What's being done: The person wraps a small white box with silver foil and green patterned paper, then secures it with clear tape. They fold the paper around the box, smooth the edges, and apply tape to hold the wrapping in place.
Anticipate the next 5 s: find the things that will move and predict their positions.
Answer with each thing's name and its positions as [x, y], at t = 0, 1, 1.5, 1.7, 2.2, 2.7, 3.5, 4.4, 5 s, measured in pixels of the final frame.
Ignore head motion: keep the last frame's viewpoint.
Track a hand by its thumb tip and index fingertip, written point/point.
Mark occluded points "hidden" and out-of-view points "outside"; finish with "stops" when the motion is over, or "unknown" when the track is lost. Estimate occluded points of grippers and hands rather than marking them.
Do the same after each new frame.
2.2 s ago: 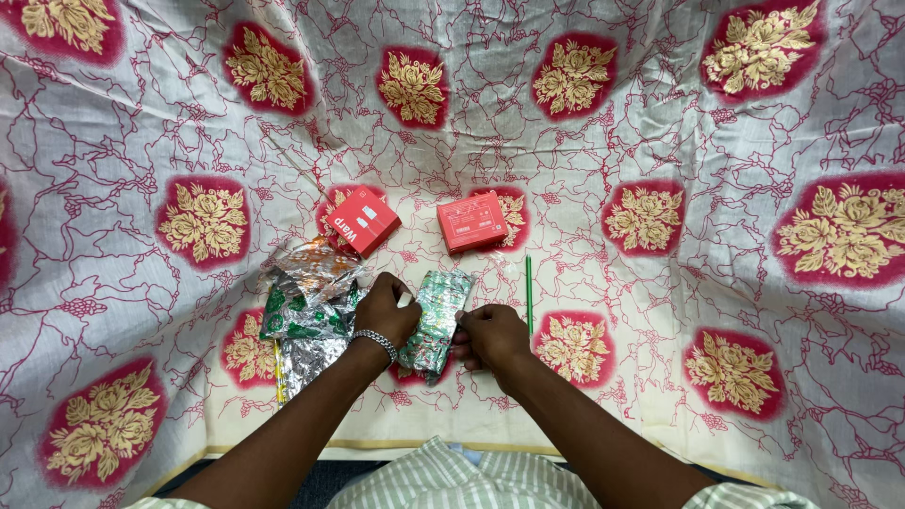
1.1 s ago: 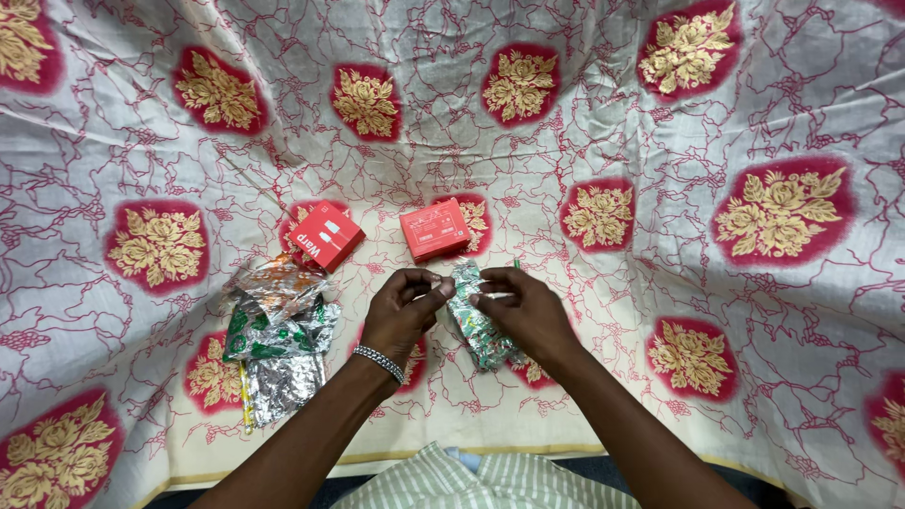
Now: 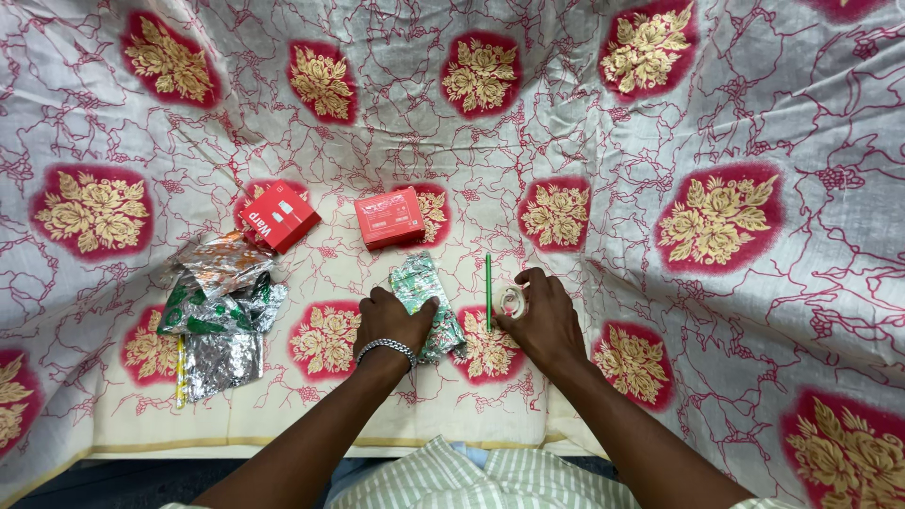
box wrapped in green patterned foil paper: [427, 307] [351, 274] [299, 226] [291, 205] [309, 191] [313, 233] [334, 263] [359, 299] [351, 293]
roll of clear tape: [513, 303] hidden hidden hidden hidden hidden hidden [409, 294] [341, 337]
left hand: [438, 304]/[383, 302] [349, 249]/[349, 220] [289, 239]/[285, 184] [275, 233]/[263, 191] [296, 208]/[314, 193] [318, 224]/[328, 211] [312, 241]/[312, 247] [347, 279]/[342, 265] [327, 321]/[329, 322]
right hand: [494, 322]/[521, 280] [377, 276]/[383, 256] [339, 245]/[335, 205] [348, 238]/[345, 202] [377, 226]/[397, 157] [346, 243]/[351, 215] [395, 239]/[391, 225] [402, 322]/[422, 285] [334, 354]/[341, 331]

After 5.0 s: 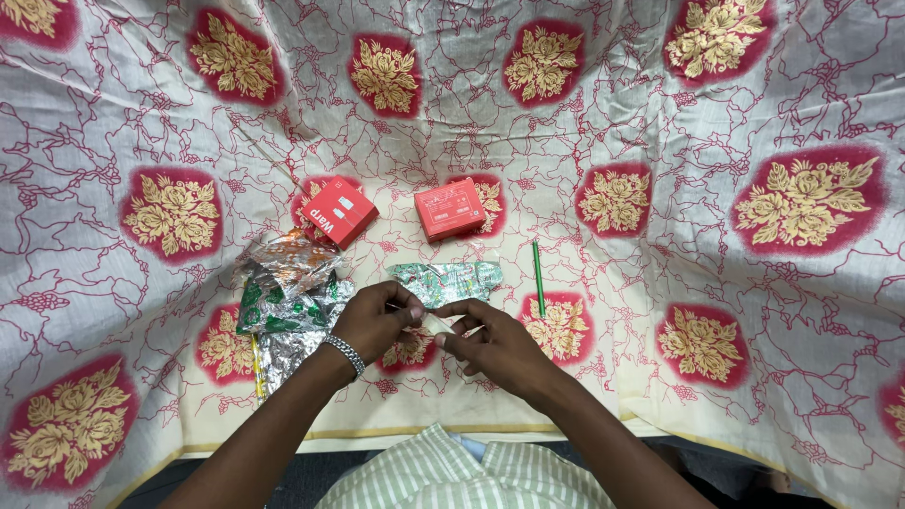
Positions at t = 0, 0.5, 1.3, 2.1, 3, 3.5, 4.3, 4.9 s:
box wrapped in green patterned foil paper: [445, 281] [445, 281] [443, 283] [443, 285] [445, 283] [449, 278] [441, 281] [422, 261]
roll of clear tape: [437, 325] [449, 312] [445, 318] [440, 321] [435, 319] [431, 315] [436, 321] [457, 240]
left hand: [418, 309]/[419, 311] [427, 290]/[428, 285] [422, 277]/[424, 275] [425, 280]/[424, 276] [431, 278]/[431, 268] [430, 280]/[429, 263] [428, 293]/[419, 266] [425, 263]/[420, 265]
right hand: [440, 341]/[439, 319] [449, 322]/[456, 311] [453, 325]/[439, 296] [446, 329]/[438, 301] [443, 328]/[435, 293] [438, 325]/[434, 303] [432, 330]/[447, 297] [472, 277]/[485, 288]

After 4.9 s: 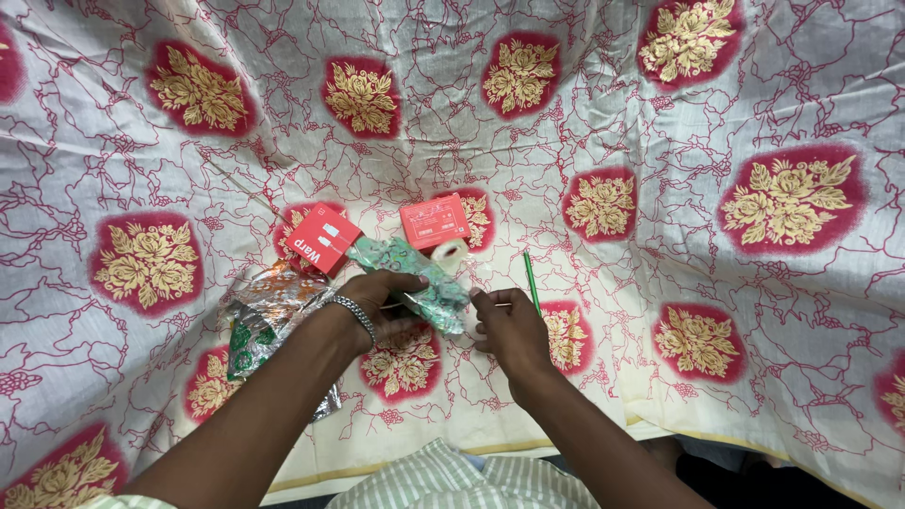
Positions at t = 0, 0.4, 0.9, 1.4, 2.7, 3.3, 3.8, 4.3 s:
box wrapped in green patterned foil paper: [417, 283] [449, 323] [451, 332] [451, 345] [454, 327] [443, 318] stops
roll of clear tape: [450, 257] [475, 279] [429, 288] [418, 306] [420, 327] hidden hidden hidden
green pencil: [532, 284] [532, 284] [532, 284] [518, 271] [514, 326] [470, 367] [471, 360] [460, 299]
left hand: [419, 283]/[414, 285] [443, 306]/[435, 317] [437, 324]/[420, 286] [445, 316]/[401, 294] [429, 307]/[427, 329] [423, 324]/[405, 325] [423, 322]/[412, 332] [423, 323]/[415, 330]
right hand: [468, 294]/[482, 303] [469, 306]/[473, 306] [482, 290]/[488, 269] [525, 298]/[536, 270] [466, 306]/[469, 303] [463, 371]/[437, 338] [452, 352]/[442, 332] [443, 298]/[430, 303]

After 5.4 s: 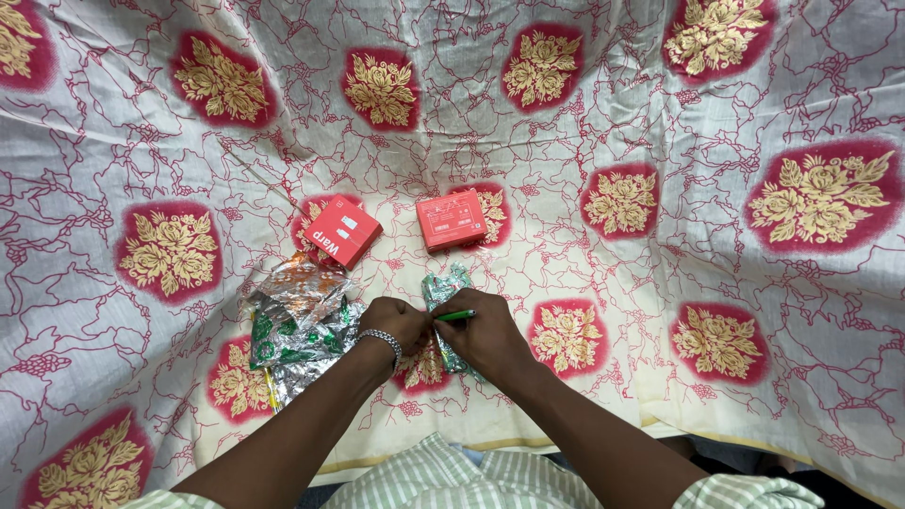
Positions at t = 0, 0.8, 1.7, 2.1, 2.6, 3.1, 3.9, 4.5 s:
box wrapped in green patterned foil paper: [452, 314] [457, 320] [452, 292] [498, 298] [520, 313] [518, 294] [510, 288] [493, 243]
roll of clear tape: hidden hidden hidden [430, 297] [520, 298] [585, 291] hidden hidden
green pencil: [454, 315] [500, 290] [484, 310] [522, 315] [589, 307] [619, 299] [609, 274] hidden
left hand: [429, 317]/[425, 327] [428, 313]/[413, 320] [431, 290]/[419, 293] [432, 276]/[433, 274] [516, 271]/[481, 262] [546, 310]/[472, 297] [507, 302]/[489, 293] [480, 266]/[467, 235]
right hand: [438, 325]/[435, 313] [474, 285]/[459, 283] [450, 328]/[484, 291] [490, 311]/[522, 281] [543, 297]/[556, 293] [628, 291]/[610, 270] [525, 277]/[542, 248] [509, 267]/[506, 234]

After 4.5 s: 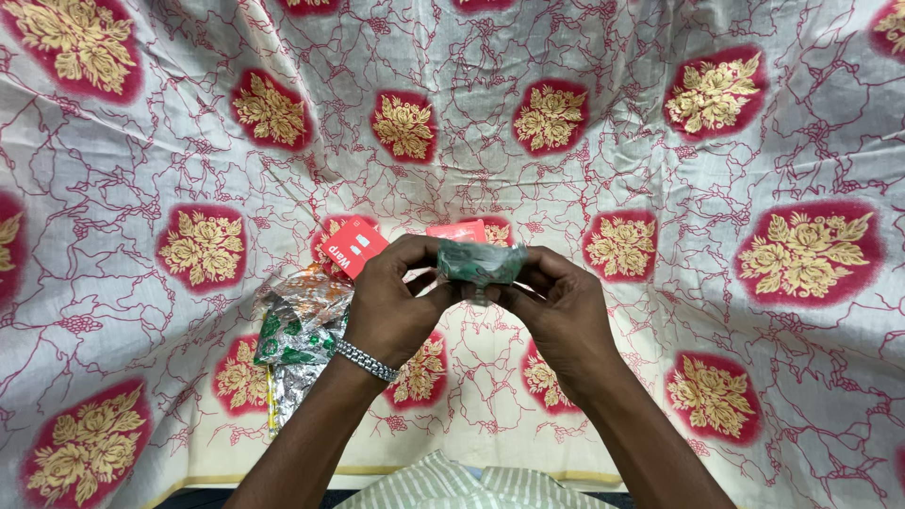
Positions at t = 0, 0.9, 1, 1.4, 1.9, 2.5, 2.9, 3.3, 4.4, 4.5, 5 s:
box wrapped in green patterned foil paper: [479, 266] [473, 248] [478, 248] [469, 237] [452, 256] [448, 253] [443, 252] [461, 256] [468, 260] [470, 259] [477, 270]
left hand: [468, 288]/[460, 259] [502, 261]/[445, 219] [501, 250]/[455, 230] [452, 226]/[449, 192] [464, 269]/[469, 212] [370, 154]/[358, 155] [457, 234]/[415, 232] [433, 241]/[416, 248] [440, 261]/[427, 225] [436, 261]/[428, 224] [445, 285]/[452, 243]
right hand: [495, 291]/[494, 261] [504, 260]/[518, 222] [505, 256]/[527, 227] [498, 255]/[522, 241] [490, 266]/[505, 243] [481, 276]/[485, 243] [481, 271]/[473, 236] [486, 271]/[473, 238] [497, 261]/[483, 232] [500, 266]/[484, 234] [509, 289]/[481, 242]

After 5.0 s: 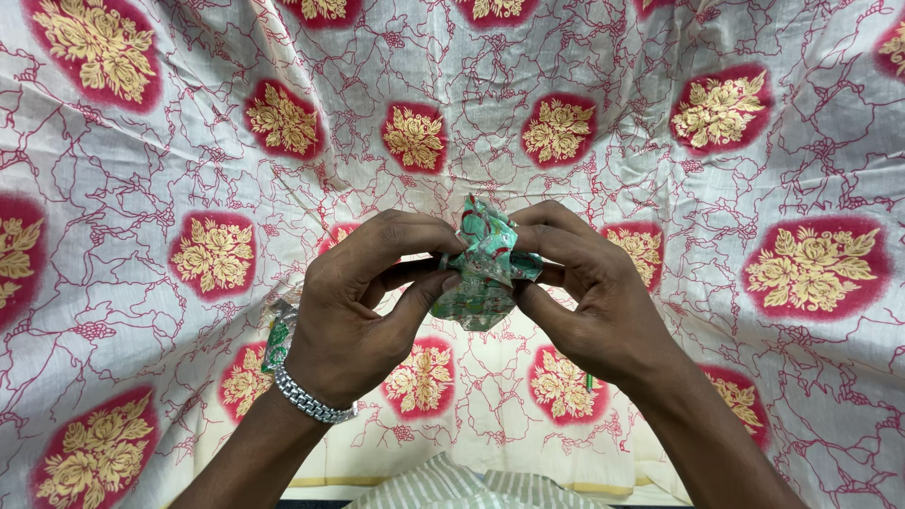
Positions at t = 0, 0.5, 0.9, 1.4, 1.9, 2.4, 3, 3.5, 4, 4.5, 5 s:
box wrapped in green patterned foil paper: [482, 271] [486, 278] [487, 283] [475, 283] [474, 299] [459, 301] [463, 293] [468, 307] [470, 307] [472, 306] [473, 294]
left hand: [450, 286]/[458, 245] [463, 305]/[486, 250] [463, 300]/[488, 251] [450, 289]/[467, 241] [457, 304]/[476, 257] [438, 301]/[459, 262] [444, 298]/[465, 259] [451, 310]/[473, 276] [446, 321]/[476, 291] [452, 314]/[475, 284] [461, 291]/[469, 258]
right hand: [513, 291]/[485, 244] [512, 292]/[492, 250] [513, 296]/[512, 222] [512, 288]/[541, 205] [486, 307]/[490, 257] [496, 312]/[498, 266] [506, 268]/[504, 248] [521, 230]/[523, 211] [502, 253]/[494, 242] [521, 235]/[501, 226] [485, 273]/[501, 241]

